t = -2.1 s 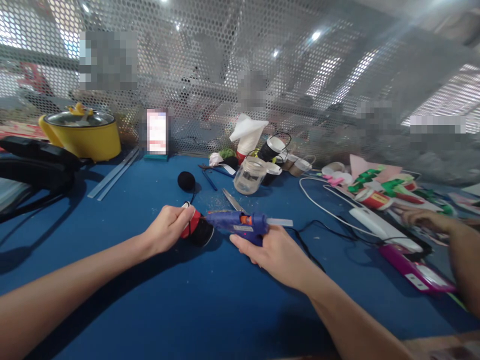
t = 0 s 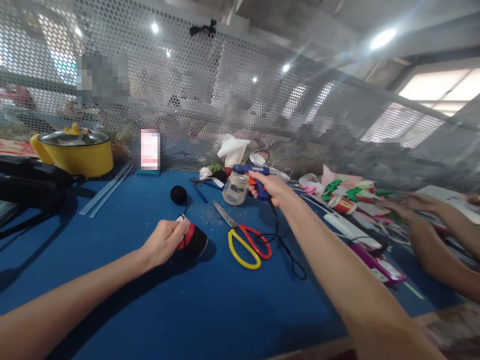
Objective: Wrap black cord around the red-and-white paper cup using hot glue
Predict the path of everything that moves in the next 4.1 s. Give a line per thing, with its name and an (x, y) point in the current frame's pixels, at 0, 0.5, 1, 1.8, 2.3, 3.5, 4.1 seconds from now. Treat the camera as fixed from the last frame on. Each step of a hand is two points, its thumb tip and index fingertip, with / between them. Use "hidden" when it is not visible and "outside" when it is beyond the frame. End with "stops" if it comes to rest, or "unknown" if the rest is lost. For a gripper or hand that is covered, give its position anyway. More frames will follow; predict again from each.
red-and-white paper cup wrapped in black cord: (192, 238) (192, 239) (196, 243) (197, 244) (201, 247) (204, 246) (200, 236)
black cord: (185, 209) (185, 209) (185, 209) (210, 222) (211, 222) (203, 220) (195, 208)
left hand: (189, 220)/(176, 240) (188, 219)/(177, 241) (197, 234)/(186, 252) (198, 218)/(187, 240) (200, 222)/(189, 244) (194, 227)/(179, 250) (190, 220)/(181, 243)
right hand: (248, 173)/(249, 183) (253, 168)/(263, 178) (199, 213)/(198, 223) (215, 206)/(214, 217) (213, 207)/(215, 219) (209, 210)/(208, 225) (217, 224)/(211, 214)

